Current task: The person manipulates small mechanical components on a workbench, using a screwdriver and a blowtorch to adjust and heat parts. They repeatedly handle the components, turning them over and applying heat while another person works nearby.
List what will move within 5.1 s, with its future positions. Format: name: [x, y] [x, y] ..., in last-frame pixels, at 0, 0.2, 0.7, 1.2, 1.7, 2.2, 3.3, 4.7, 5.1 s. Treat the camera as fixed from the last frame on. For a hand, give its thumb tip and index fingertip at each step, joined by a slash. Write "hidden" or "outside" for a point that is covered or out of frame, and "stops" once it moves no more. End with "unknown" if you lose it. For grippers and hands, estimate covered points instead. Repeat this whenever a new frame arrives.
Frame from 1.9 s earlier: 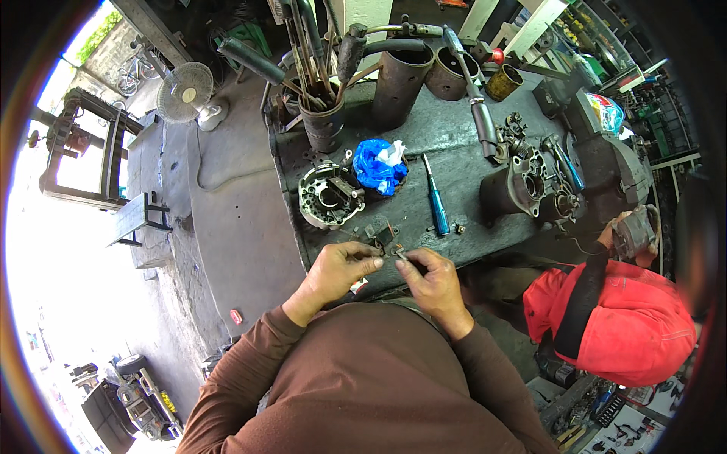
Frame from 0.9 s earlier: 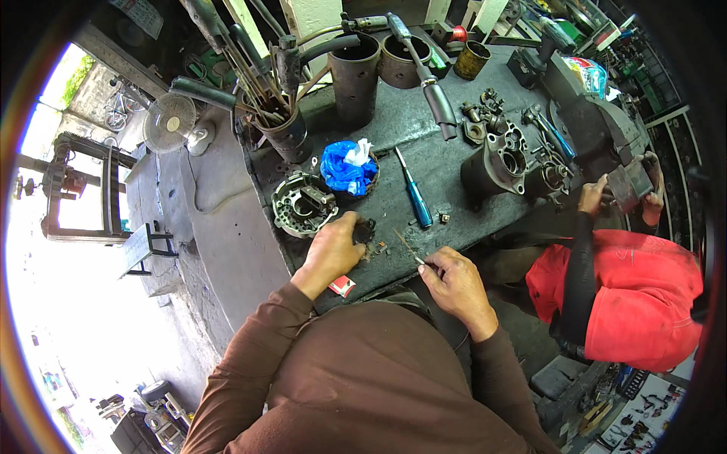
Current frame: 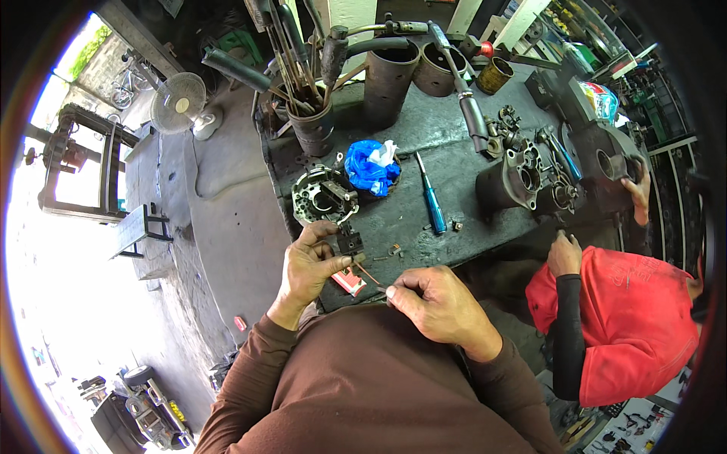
black alternator brush holder: [349, 241] [350, 238] [351, 242] [351, 243] [354, 245] [355, 245] [360, 250] [369, 256] [373, 257]
carbon brush with copper lead wire: [376, 283] [376, 274] [371, 270] [373, 270] [371, 267] [371, 265] [369, 261] hidden hidden
left hand: [351, 260]/[339, 231] [352, 258]/[340, 229] [351, 258]/[338, 225] [352, 260]/[339, 230] [354, 262]/[342, 231] [356, 262]/[344, 231] [360, 268]/[350, 235] [365, 271]/[363, 244] [367, 271]/[369, 241]
right hand: [388, 293]/[395, 298] [389, 285]/[396, 291] [381, 278]/[390, 285] [382, 279]/[389, 287] [381, 277]/[390, 284] [381, 274]/[387, 280] [376, 264]/[383, 271] [383, 265]/[388, 253] [383, 262]/[379, 246]

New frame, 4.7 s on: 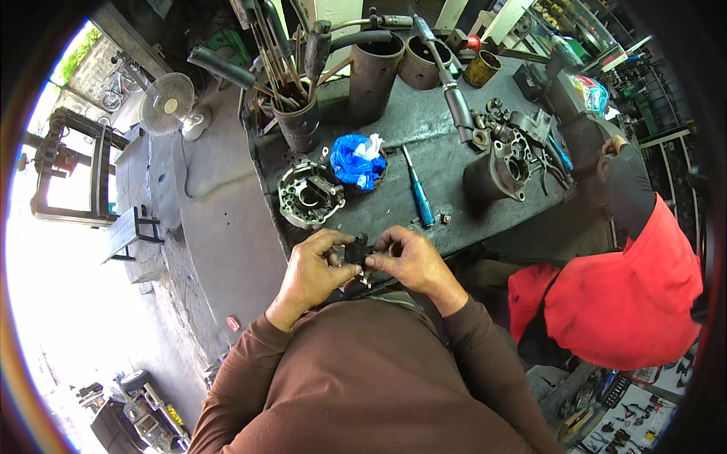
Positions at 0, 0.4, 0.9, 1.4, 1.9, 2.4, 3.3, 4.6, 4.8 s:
black alternator brush holder: [357, 254] [361, 255] [360, 253] [335, 252] [330, 260] [341, 262] [345, 235] [331, 232] [331, 229]
left hand: [353, 269]/[351, 242] [356, 269]/[357, 238] [360, 266]/[355, 233] [318, 256]/[338, 233] [305, 255]/[335, 242] [318, 256]/[348, 243] [354, 253]/[331, 227] [325, 235]/[322, 227] [324, 233]/[321, 225]
right hand: [371, 263]/[376, 251] [371, 260]/[367, 244] [368, 260]/[367, 242] [375, 254]/[369, 233] [357, 256]/[350, 243] [364, 256]/[361, 250] [367, 244]/[369, 237] [366, 241]/[367, 227] [355, 253]/[360, 224]

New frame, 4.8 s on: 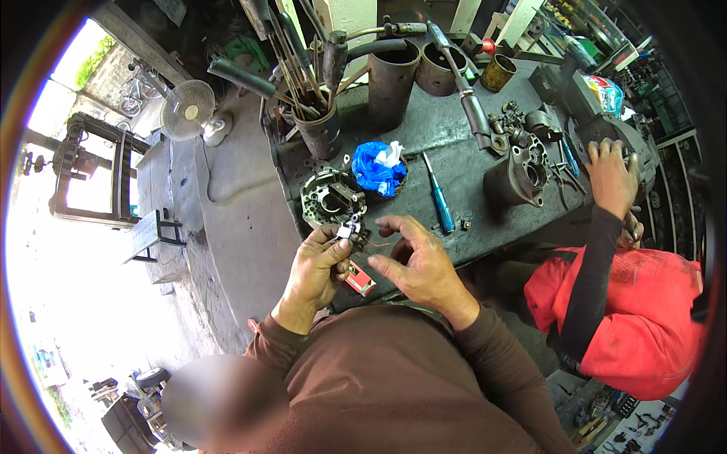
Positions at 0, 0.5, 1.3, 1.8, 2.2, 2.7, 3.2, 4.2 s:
black alternator brush holder: [352, 235] [357, 229] [350, 233] [340, 223] [344, 230] [351, 240] [355, 244] [350, 239]
left hand: [345, 239]/[342, 230] [341, 229]/[341, 226] [338, 223]/[341, 221] [333, 221]/[329, 215] [344, 234]/[336, 225] [335, 233]/[342, 232] [350, 246]/[341, 233] [357, 257]/[331, 232]
right hand: [375, 258]/[381, 230] [366, 253]/[373, 224] [374, 255]/[368, 237] [368, 253]/[364, 234] [362, 246]/[363, 230] [370, 254]/[367, 243] [375, 259]/[372, 252] [374, 246]/[372, 242]

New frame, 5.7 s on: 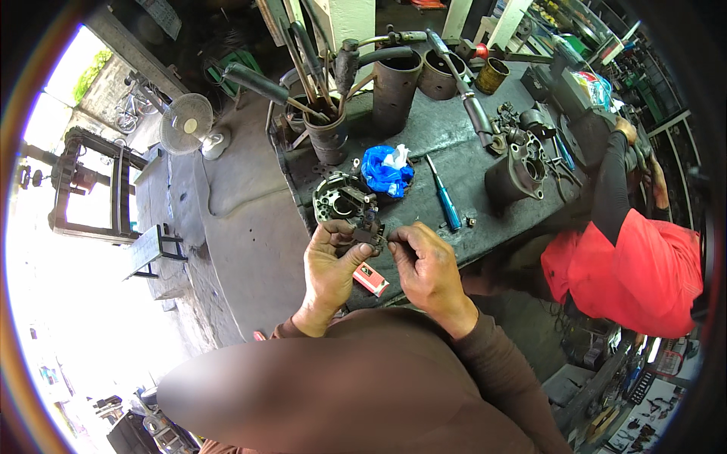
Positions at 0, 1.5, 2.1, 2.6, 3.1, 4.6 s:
right hand: [393, 245]/[394, 239] [388, 251]/[393, 244] [384, 254]/[385, 245] [387, 253]/[387, 257] [385, 248]/[387, 251] [386, 265]/[390, 262]

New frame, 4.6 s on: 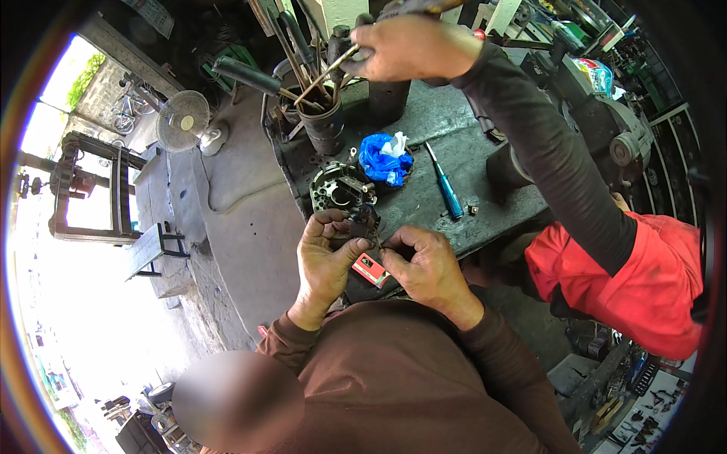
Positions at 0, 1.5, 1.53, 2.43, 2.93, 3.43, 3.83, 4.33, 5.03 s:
black alternator brush holder: [362, 226] [385, 249] [385, 249] [380, 228] [379, 226] [385, 232] [379, 237] [371, 235] [369, 229]
left hand: [368, 242]/[344, 213] [374, 243]/[383, 246] [374, 243]/[384, 247] [375, 233]/[368, 219] [377, 242]/[362, 210] [384, 252]/[365, 212] [373, 251]/[367, 224] [363, 243]/[364, 224] [371, 243]/[361, 219]
right hand: [386, 256]/[390, 253] [393, 238]/[393, 240] [393, 236]/[394, 239] [397, 227]/[403, 231] [399, 230]/[405, 230] [400, 233]/[403, 227] [395, 239]/[395, 236] [388, 231]/[386, 224] [389, 231]/[387, 219]

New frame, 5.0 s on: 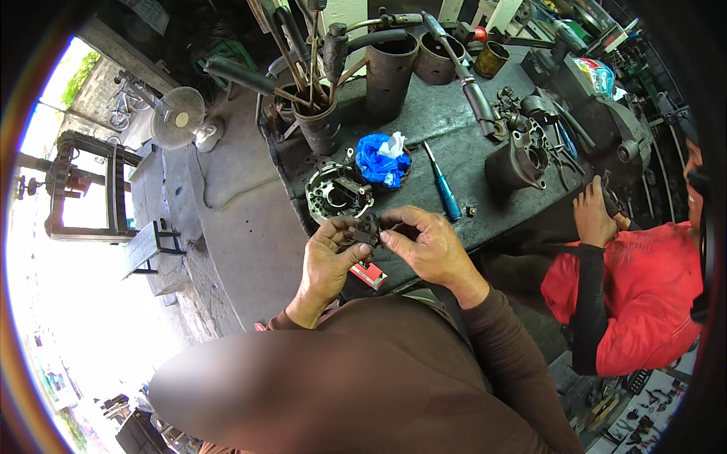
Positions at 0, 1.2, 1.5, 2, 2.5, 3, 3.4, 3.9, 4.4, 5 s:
black alternator brush holder: [366, 233] [377, 240] [377, 240] [365, 236] [319, 219] [320, 222] [338, 227] [351, 253] [345, 248] [351, 264]
left hand: [368, 247]/[358, 222] [376, 252]/[367, 225] [371, 254]/[369, 232] [361, 249]/[357, 234] [317, 232]/[303, 223] [321, 236]/[309, 224] [343, 248]/[328, 234] [352, 265]/[339, 249] [348, 262]/[336, 246] [349, 277]/[341, 262]
right hand: [386, 236]/[384, 223] [385, 257]/[396, 211] [383, 256]/[392, 213] [374, 255]/[372, 215] [413, 219]/[415, 198] [394, 233]/[395, 215] [352, 235]/[351, 211] [356, 227]/[356, 226] [355, 239]/[354, 228] [358, 244]/[352, 245]

